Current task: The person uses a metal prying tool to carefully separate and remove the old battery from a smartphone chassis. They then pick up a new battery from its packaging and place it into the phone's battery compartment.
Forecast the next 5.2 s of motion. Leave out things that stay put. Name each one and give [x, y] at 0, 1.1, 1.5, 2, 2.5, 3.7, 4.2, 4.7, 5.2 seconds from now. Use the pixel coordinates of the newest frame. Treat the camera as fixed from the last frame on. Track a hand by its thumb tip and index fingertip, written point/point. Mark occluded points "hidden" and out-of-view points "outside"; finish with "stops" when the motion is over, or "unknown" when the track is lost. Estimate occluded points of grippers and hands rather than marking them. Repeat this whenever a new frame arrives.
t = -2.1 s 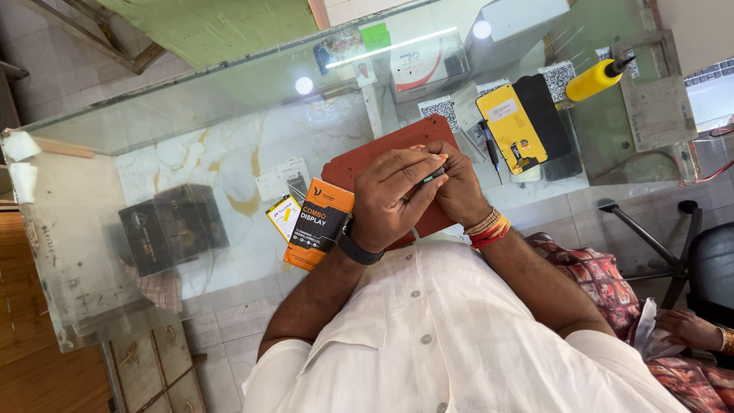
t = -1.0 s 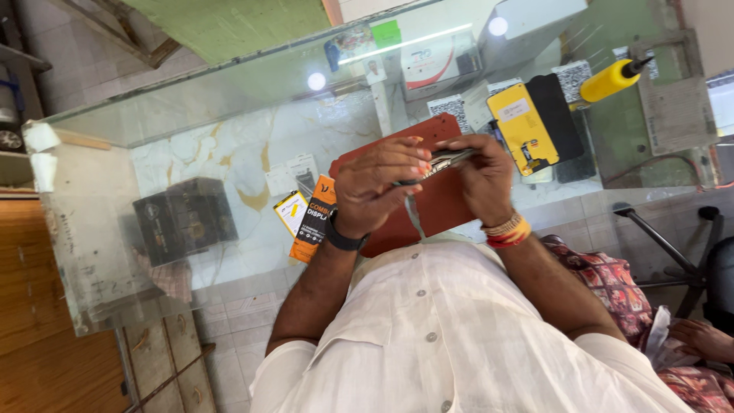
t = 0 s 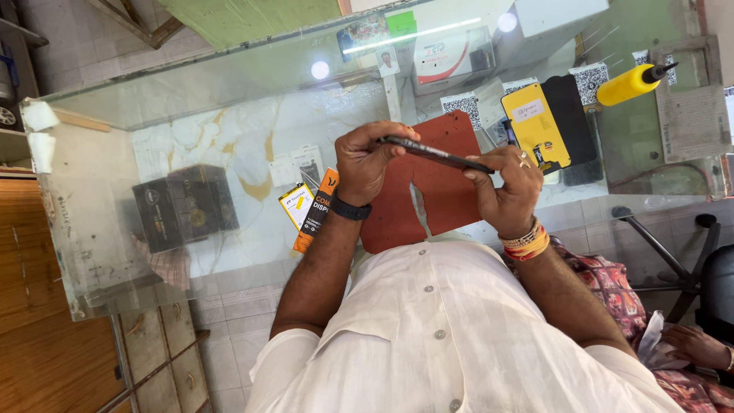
opened smartphone chassis: [437, 154] [434, 174] [424, 150] [432, 147] [415, 176] [427, 179] [401, 147] [402, 141] [406, 143]
left hand: [405, 147]/[403, 131] [409, 160]/[407, 147] [391, 122]/[390, 114] [380, 118]/[418, 89] [383, 150]/[429, 115] [432, 165]/[468, 122] [354, 112]/[425, 85] [357, 110]/[430, 87] [363, 119]/[434, 94]
right hand: [464, 165]/[476, 159] [460, 167]/[440, 179] [471, 183]/[449, 163] [462, 177]/[449, 168] [451, 202]/[439, 191] [425, 193]/[438, 183] [401, 160]/[420, 148] [399, 154]/[406, 145] [401, 158]/[409, 146]

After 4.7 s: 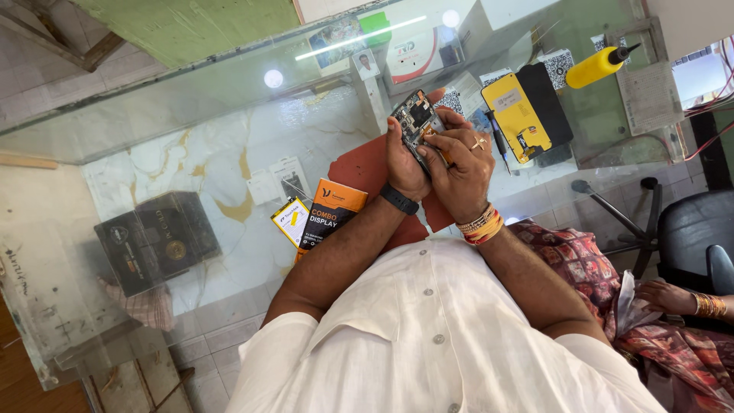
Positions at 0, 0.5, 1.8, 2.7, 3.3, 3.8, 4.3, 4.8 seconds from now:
opened smartphone chassis: [425, 134] [431, 136] [429, 140] [431, 139] [433, 139] [433, 141] [437, 141] [439, 146]
left hand: [381, 108]/[447, 79] [391, 116]/[452, 85] [378, 106]/[441, 90] [394, 120]/[451, 95] [397, 117]/[454, 91] [390, 120]/[457, 92] [399, 121]/[459, 96] [394, 104]/[453, 93]
right hand: [422, 148]/[429, 139] [425, 151]/[434, 139] [436, 151]/[448, 152] [431, 155]/[431, 145] [433, 155]/[432, 145] [435, 159]/[431, 146] [434, 159]/[433, 147] [445, 140]/[441, 131]

